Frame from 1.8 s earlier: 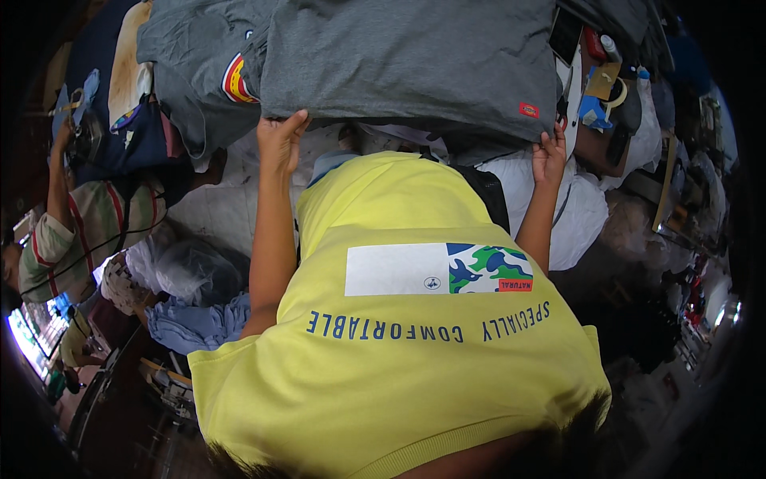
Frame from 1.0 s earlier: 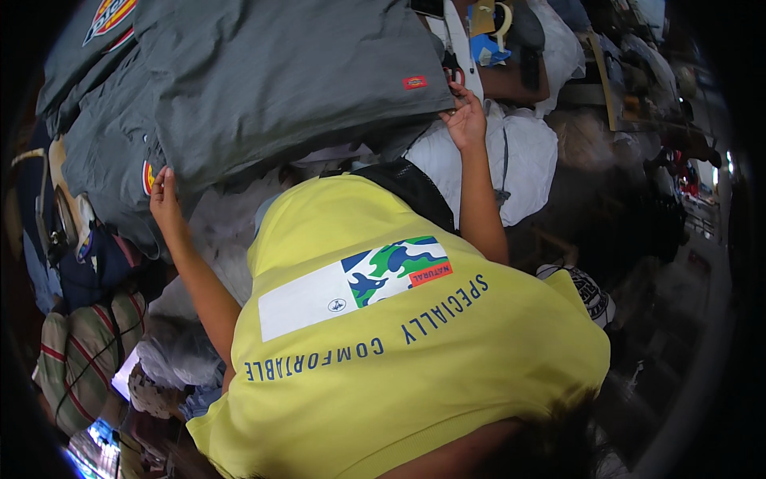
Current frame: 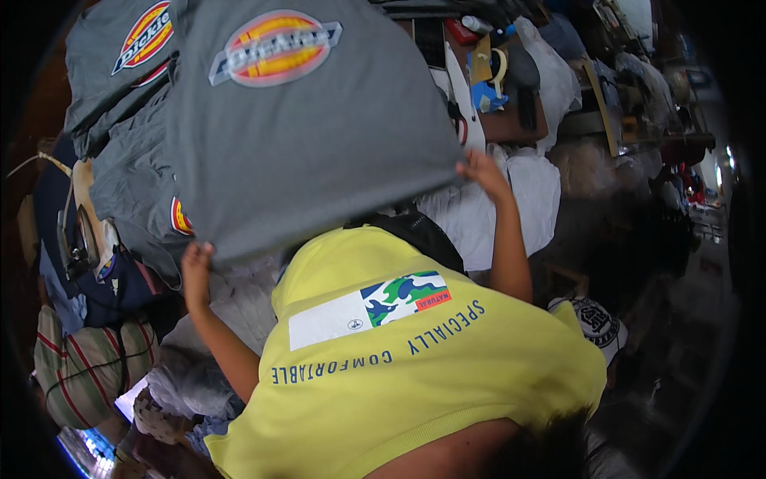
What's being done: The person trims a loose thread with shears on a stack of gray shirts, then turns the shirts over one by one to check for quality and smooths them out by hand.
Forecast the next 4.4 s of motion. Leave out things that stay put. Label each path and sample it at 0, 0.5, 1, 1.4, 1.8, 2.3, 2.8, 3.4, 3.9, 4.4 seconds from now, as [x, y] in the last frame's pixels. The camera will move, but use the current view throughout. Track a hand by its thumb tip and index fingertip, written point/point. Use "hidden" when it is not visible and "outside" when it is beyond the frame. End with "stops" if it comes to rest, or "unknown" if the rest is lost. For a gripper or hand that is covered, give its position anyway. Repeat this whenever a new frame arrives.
gray Dickies T-shirt: [311, 120] [310, 138] [313, 138] [323, 148] [324, 144] [359, 221] [323, 157] [325, 150] [343, 149] [346, 150]
left hand: [207, 241]/[210, 246] [218, 203]/[203, 196] [218, 223]/[212, 209] [208, 220]/[200, 209] [238, 87]/[249, 93] [149, 320]/[154, 271] [205, 96]/[229, 94] [224, 85]/[203, 91] [368, 54]/[368, 47] [351, 50]/[346, 49]
right hand: [455, 167]/[457, 163] [416, 151]/[423, 129] [434, 150]/[436, 138] [454, 121]/[462, 118] [360, 39]/[346, 52] [571, 176]/[546, 151] [400, 42]/[379, 54] [382, 56]/[371, 53] [386, 41]/[380, 45] [381, 42]/[372, 47]

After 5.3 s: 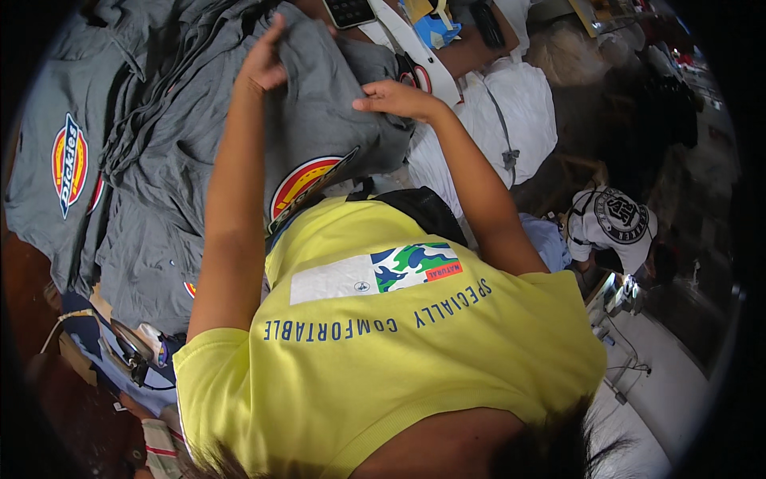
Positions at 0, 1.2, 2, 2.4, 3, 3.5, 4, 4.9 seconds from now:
gray Dickies T-shirt: [317, 144] [304, 142] [290, 150] [293, 147] [289, 153] [289, 152] [291, 163] [287, 154]
left hand: [278, 17]/[319, 31] [239, 70]/[239, 70] [169, 137]/[156, 154] [165, 137]/[154, 150] [254, 271]/[244, 269] [258, 266]/[260, 268] [238, 281]/[239, 289] [192, 159]/[171, 144]
right hand: [355, 104]/[356, 108] [430, 101]/[424, 100] [269, 28]/[277, 18] [272, 28]/[280, 14] [423, 120]/[424, 108] [417, 126]/[417, 117] [427, 124]/[432, 116] [289, 73]/[279, 49]

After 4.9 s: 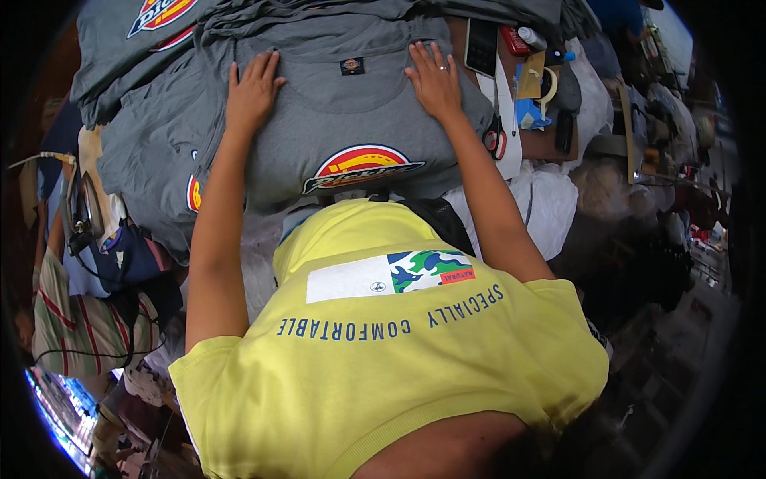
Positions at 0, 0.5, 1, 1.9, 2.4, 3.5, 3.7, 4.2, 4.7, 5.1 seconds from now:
gray Dickies T-shirt: [357, 134] [355, 132] [356, 127] [357, 127] [355, 124] [361, 137] [373, 136] [365, 146] [387, 145] [371, 126]
left hand: [283, 78]/[276, 52] [267, 43]/[251, 44] [272, 42]/[253, 43] [254, 62]/[266, 72] [219, 39]/[247, 46] [390, 219]/[389, 139] [316, 121]/[317, 121] [329, 120]/[328, 148] [330, 132]/[321, 152] [297, 113]/[313, 129]
right hand: [408, 72]/[414, 48] [421, 31]/[429, 27] [417, 29]/[428, 25] [446, 39]/[424, 48] [454, 12]/[424, 23] [398, 199]/[350, 148] [446, 95]/[431, 92] [354, 84]/[357, 109] [361, 83]/[375, 102] [451, 67]/[466, 66]

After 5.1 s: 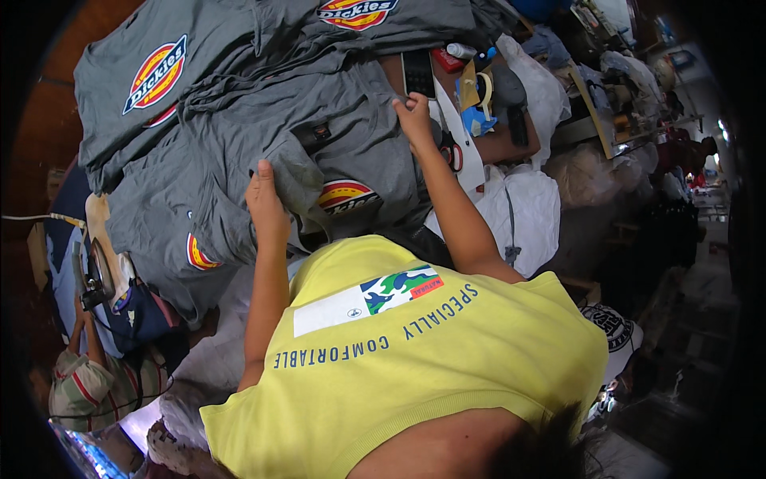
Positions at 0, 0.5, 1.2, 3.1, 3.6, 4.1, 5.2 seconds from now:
gray Dickies T-shirt: [341, 174] [333, 175] [315, 185] [342, 42] stops
gray Dickies T-shirt: [257, 126] [257, 126] [257, 126] [257, 126] [309, 146] [308, 156] [305, 171]
left hand: [262, 164]/[278, 177] [237, 170]/[253, 161] [173, 175]/[188, 167] unknown
right hand: [390, 100]/[404, 96] [393, 101]/[381, 102] [418, 69]/[389, 76] unknown

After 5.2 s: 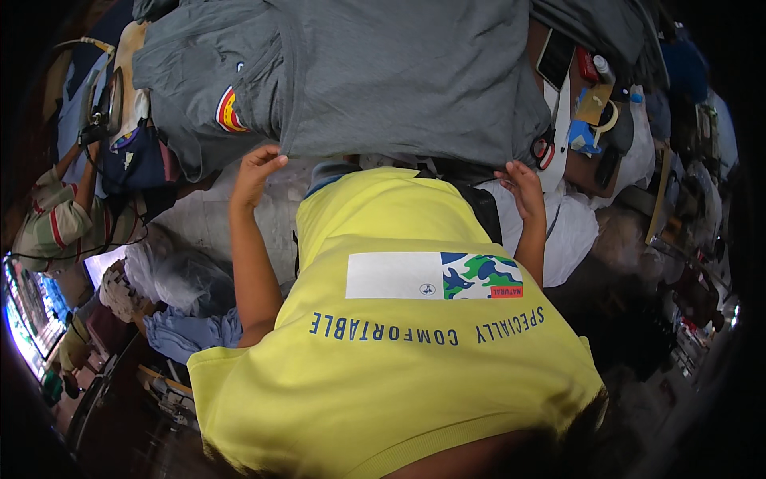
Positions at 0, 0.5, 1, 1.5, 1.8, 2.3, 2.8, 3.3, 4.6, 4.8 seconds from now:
gray Dickies T-shirt: [401, 78] [408, 73] [403, 59] [408, 63] [399, 60] [399, 48] [375, 43] [383, 43] [397, 18] [400, 14]
left hand: [283, 160]/[284, 154] [289, 154]/[289, 144] [307, 98]/[293, 102] [301, 103]/[291, 110] [288, 128]/[279, 135] [263, 49]/[258, 28] [224, 28]/[224, 19] [231, 32]/[232, 26] [238, 28]/[239, 16] [209, 28]/[211, 10]
right hand: [509, 164]/[505, 164] [508, 163]/[504, 161] [500, 144]/[506, 143] [503, 149]/[506, 153] [499, 173]/[500, 180] [527, 121]/[529, 112] [513, 76]/[523, 54] [532, 58]/[534, 51] [526, 61]/[523, 44] [579, 70]/[580, 56]

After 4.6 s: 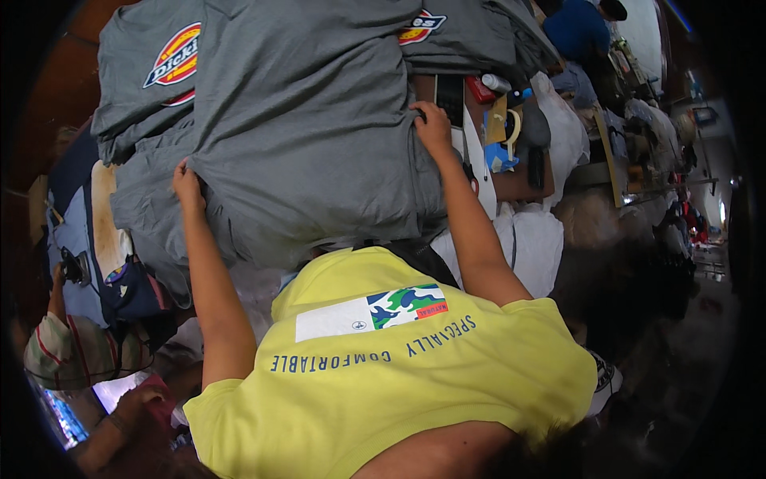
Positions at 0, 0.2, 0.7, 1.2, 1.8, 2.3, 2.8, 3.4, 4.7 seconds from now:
gray Dickies T-shirt: [309, 126] [303, 127] [325, 230] [310, 167] [294, 227] [225, 192] [174, 61] [186, 69] [186, 69]
gray Dickies T-shirt: hidden hidden hidden hidden [245, 142] [245, 142] [245, 142] [319, 165] [301, 190]
left hand: [188, 168]/[186, 157] [165, 175]/[162, 159] [145, 293]/[147, 281] [170, 195]/[175, 195] [141, 264]/[109, 208] [43, 199]/[41, 182] unknown
right hand: [422, 117]/[414, 103] [464, 101]/[460, 88] [543, 196]/[537, 186] [465, 133]/[462, 133] [516, 141]/[511, 91] [469, 1]/outside outside [440, 177]/[447, 162] [471, 21]/[479, 11]

